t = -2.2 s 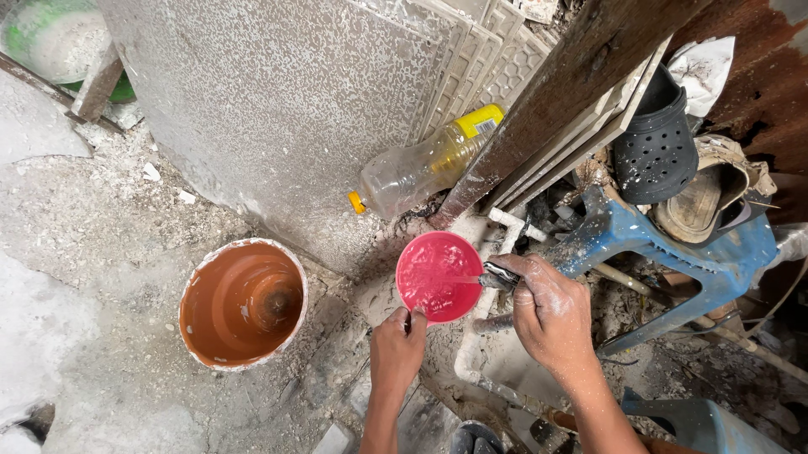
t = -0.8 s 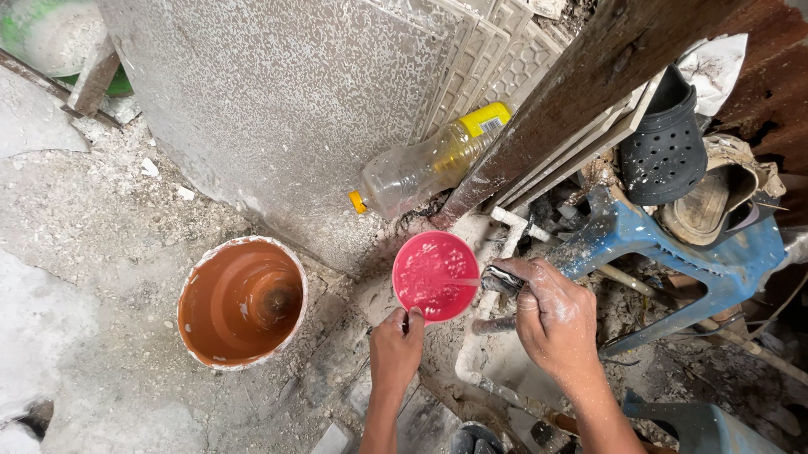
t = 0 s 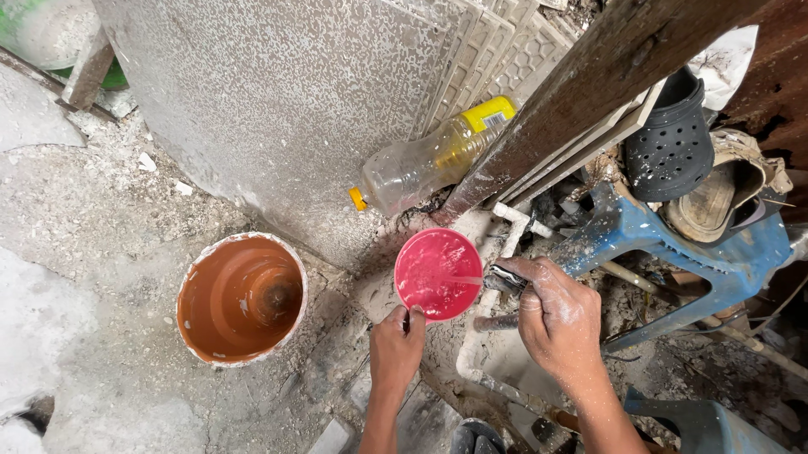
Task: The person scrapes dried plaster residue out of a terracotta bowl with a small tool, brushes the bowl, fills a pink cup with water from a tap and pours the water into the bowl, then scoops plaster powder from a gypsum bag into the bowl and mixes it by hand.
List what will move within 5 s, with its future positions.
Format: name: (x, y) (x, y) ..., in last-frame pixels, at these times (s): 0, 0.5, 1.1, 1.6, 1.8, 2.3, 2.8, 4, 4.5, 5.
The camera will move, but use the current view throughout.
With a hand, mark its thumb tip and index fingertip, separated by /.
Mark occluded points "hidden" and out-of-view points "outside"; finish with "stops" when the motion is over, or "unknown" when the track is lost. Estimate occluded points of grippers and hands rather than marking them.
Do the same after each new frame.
pink plastic cup with handle: (438, 274) (436, 275) (436, 275) (437, 277) (437, 277) (437, 278) (439, 277) (375, 278) (224, 343) (179, 391)
left hand: (416, 309)/(417, 320) (415, 309)/(418, 322) (415, 312)/(417, 322) (416, 313)/(418, 323) (415, 313)/(417, 325) (415, 315)/(419, 327) (415, 314)/(417, 330) (360, 322)/(363, 343) (250, 388)/(249, 401) (211, 423)/(213, 440)
right hand: (532, 286)/(507, 261) (535, 284)/(506, 260) (537, 283)/(512, 262) (541, 286)/(513, 262) (540, 284)/(513, 261) (537, 281)/(512, 262) (536, 281)/(510, 261) (482, 426)/(489, 409) (296, 311)/(295, 306) (266, 319)/(264, 326)

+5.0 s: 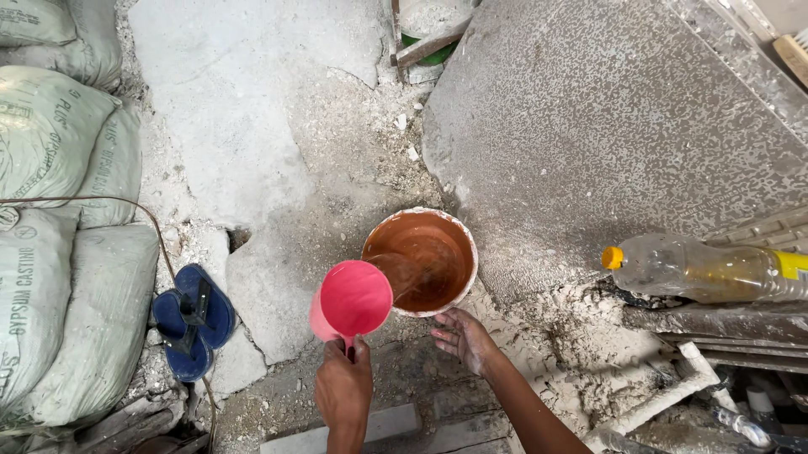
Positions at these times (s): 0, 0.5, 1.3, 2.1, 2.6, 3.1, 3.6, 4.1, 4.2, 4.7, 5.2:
pink plastic cup with handle: (352, 300) (332, 283) (370, 262) (628, 379) (646, 396) (637, 382) (629, 376) (629, 376) (628, 376) (624, 372) (619, 371)
left hand: (359, 339)/(347, 352) (354, 323)/(341, 330) (386, 318)/(376, 306) (586, 412)/(571, 402) (603, 431)/(587, 421) (597, 417)/(581, 408) (588, 412)/(575, 408) (590, 410)/(574, 406) (587, 408)/(573, 407) (580, 403)/(568, 404) (579, 401)/(565, 400)
right hand: (442, 296)/(430, 298) (441, 314)/(437, 307) (477, 315)/(483, 291) outside/(767, 442) (751, 418)/(754, 403) (766, 429)/(761, 404) (760, 428)/(756, 407) (782, 433)/(770, 409) (783, 436)/(776, 408) (781, 445)/(772, 410) (783, 449)/(770, 411)

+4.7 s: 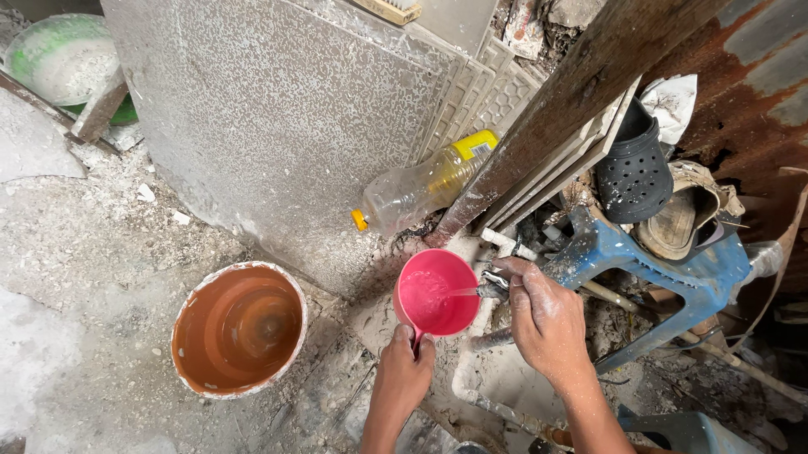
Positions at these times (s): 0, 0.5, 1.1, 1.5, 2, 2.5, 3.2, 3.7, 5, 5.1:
left hand: (423, 341)/(418, 349) (422, 340)/(415, 347) (419, 335)/(413, 344) (417, 336)/(413, 346) (413, 333)/(410, 345) stops
right hand: (516, 281)/(501, 261) (518, 283)/(499, 263) (518, 283)/(496, 265) (517, 282)/(497, 266) (518, 280)/(497, 265) (519, 282)/(498, 264) (520, 280)/(496, 265) (520, 281)/(495, 267) (528, 305)/(502, 314) (528, 306)/(505, 314)

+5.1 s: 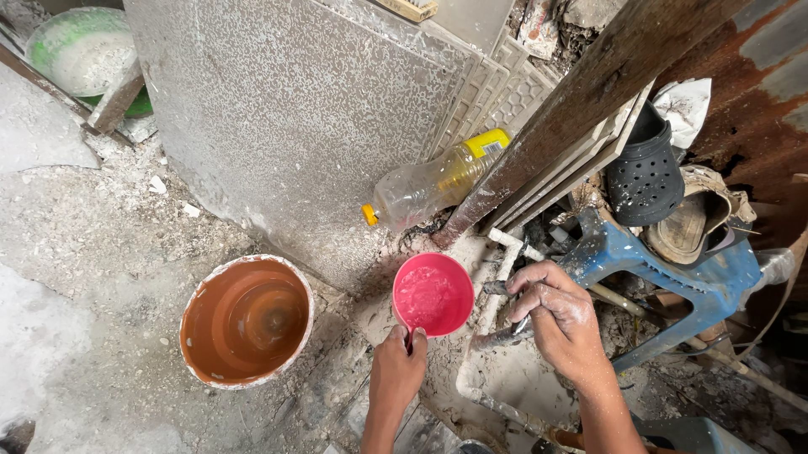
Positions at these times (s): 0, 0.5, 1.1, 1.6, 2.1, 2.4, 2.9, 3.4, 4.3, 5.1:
pink plastic cup with handle: (433, 294) (438, 297) (442, 297) (446, 296) (447, 294) (400, 293) (135, 388) (84, 395) outside hidden
left hand: (417, 330)/(413, 343) (424, 336)/(422, 347) (425, 333)/(418, 346) (428, 334)/(422, 346) (426, 334)/(421, 347) (401, 341)/(396, 357) (242, 396)/(238, 403) (202, 391)/(195, 397) (369, 11)/outside (181, 335)/(179, 335)
right hand: (539, 309)/(517, 316) (544, 315)/(527, 321) (515, 313)/(504, 307) (504, 300)/(497, 279) (515, 303)/(509, 314) (532, 341)/(519, 325) (277, 331)/(273, 319) (276, 337)/(271, 318) (430, 309)/(415, 299) (249, 303)/(259, 294)

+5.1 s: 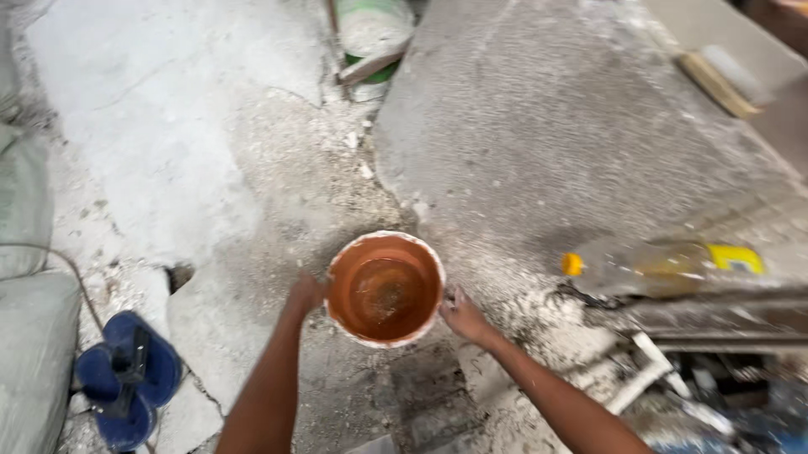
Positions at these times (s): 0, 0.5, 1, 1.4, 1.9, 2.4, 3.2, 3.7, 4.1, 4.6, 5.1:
terracotta bowl: (385, 289) (361, 351) hidden outside outside outside outside outside outside outside outside
left hand: (339, 276)/(334, 275) (288, 344)/(290, 366) unknown
right hand: (417, 284)/(419, 280) (389, 307)/(417, 320) outside outside outside outside outside outside outside outside outside

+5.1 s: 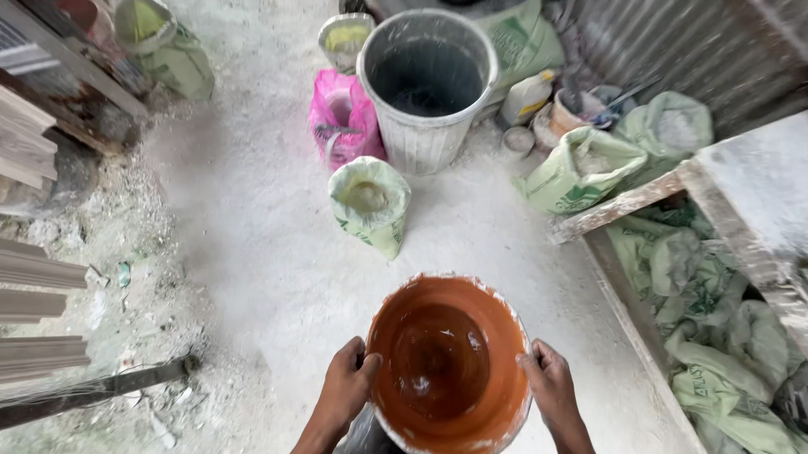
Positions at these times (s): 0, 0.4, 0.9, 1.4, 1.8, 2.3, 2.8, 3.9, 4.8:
terracotta bowl: (448, 363) (428, 293) (431, 280) stops
left hand: (377, 357)/(372, 370) (371, 276)/(363, 283) (409, 264)/(403, 268) (411, 275)/(412, 265) (363, 192)/(349, 169) (365, 201)/(366, 203) (363, 200)/(364, 200) (397, 232)/(398, 218) (360, 210)/(368, 185)
right hand: (520, 354)/(538, 371) (489, 306)/(499, 321) (456, 281)/(460, 294) (470, 287)/(484, 288) (375, 226)/(379, 226) (380, 205)/(382, 197) (370, 220)/(370, 213) (436, 279)/(440, 274) (377, 222)/(377, 218)

